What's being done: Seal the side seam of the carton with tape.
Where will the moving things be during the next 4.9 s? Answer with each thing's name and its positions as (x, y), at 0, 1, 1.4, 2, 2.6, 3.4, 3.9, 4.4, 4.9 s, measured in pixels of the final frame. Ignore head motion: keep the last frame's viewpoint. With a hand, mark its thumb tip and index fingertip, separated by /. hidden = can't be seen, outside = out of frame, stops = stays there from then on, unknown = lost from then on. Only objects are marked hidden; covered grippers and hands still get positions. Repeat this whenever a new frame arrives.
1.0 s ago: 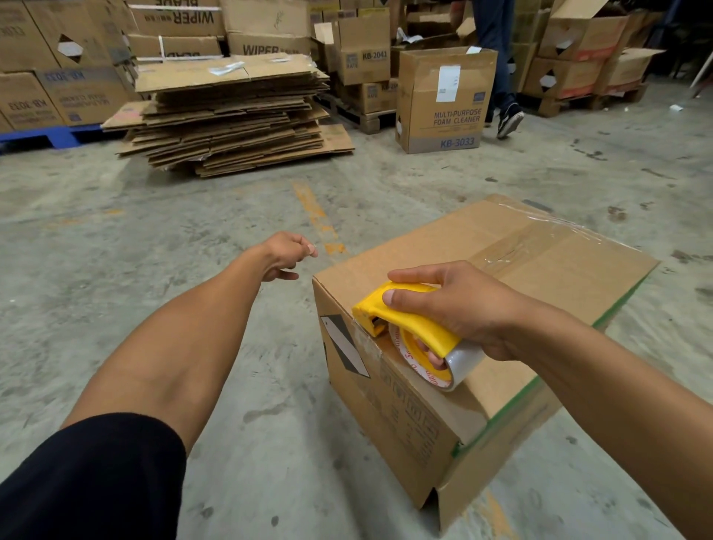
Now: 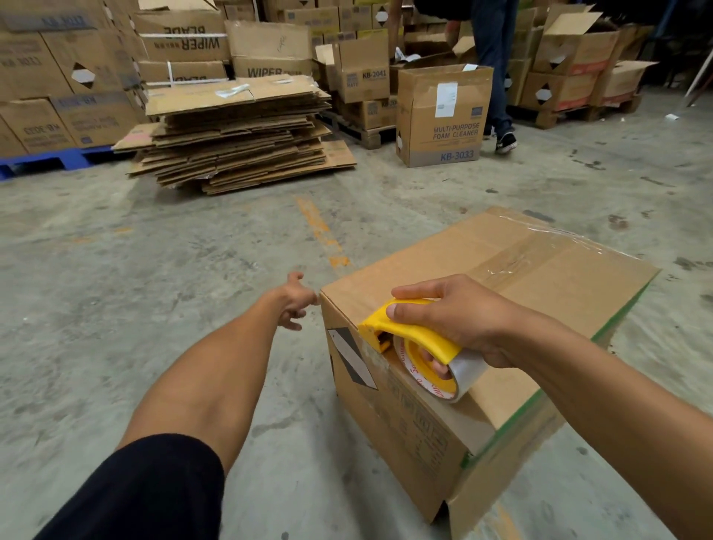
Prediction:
cardboard carton with green stripe: (485, 340) (485, 340) (485, 340) (485, 340) (485, 340) (485, 340) (485, 340) (485, 350) (461, 356)
yellow tape dispenser with tape roll: (423, 347) (514, 422) (540, 448) outside outside outside outside outside outside
left hand: (313, 299)/(311, 283) (365, 304)/(382, 281) (437, 342)/(453, 315) (450, 344)/(464, 315) (530, 420)/(527, 350) (529, 419)/(525, 347) (521, 417)/(517, 347) (495, 448)/(466, 373) (341, 427)/(336, 370)
right hand: (386, 310)/(389, 291) (463, 364)/(450, 338) (479, 380)/(467, 353) (615, 513)/(573, 455) (635, 537)/(584, 466) (571, 516)/(570, 526) outside outside outside

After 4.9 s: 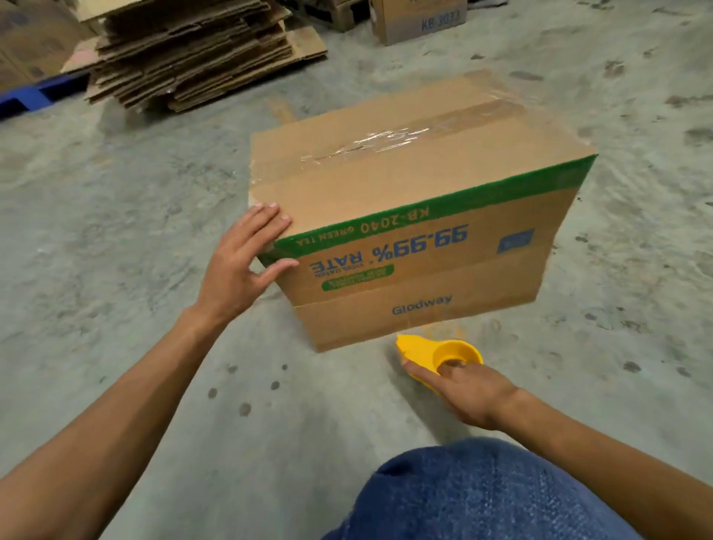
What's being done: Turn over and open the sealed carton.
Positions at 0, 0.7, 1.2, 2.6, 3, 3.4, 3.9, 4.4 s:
cardboard carton with green stripe: (412, 206) (401, 225) (399, 239) (309, 202) (307, 203) (307, 202) (271, 174) (266, 206)
yellow tape dispenser with tape roll: (441, 361) (364, 306) stops
left hand: (294, 260)/(282, 214) (278, 182)/(273, 184) (290, 152)/(272, 140) (202, 198)/(186, 200) (193, 185)/(166, 182) (198, 182)/(171, 186) (178, 210)/(115, 192) (216, 279)/(137, 258)
right hand: (451, 389)/(403, 357) (379, 146)/(376, 143) (468, 114)/(487, 96) (388, 128)/(394, 121) (373, 110)/(382, 102) (371, 115)/(382, 106) (358, 128)/(358, 94) (366, 199)/(366, 144)

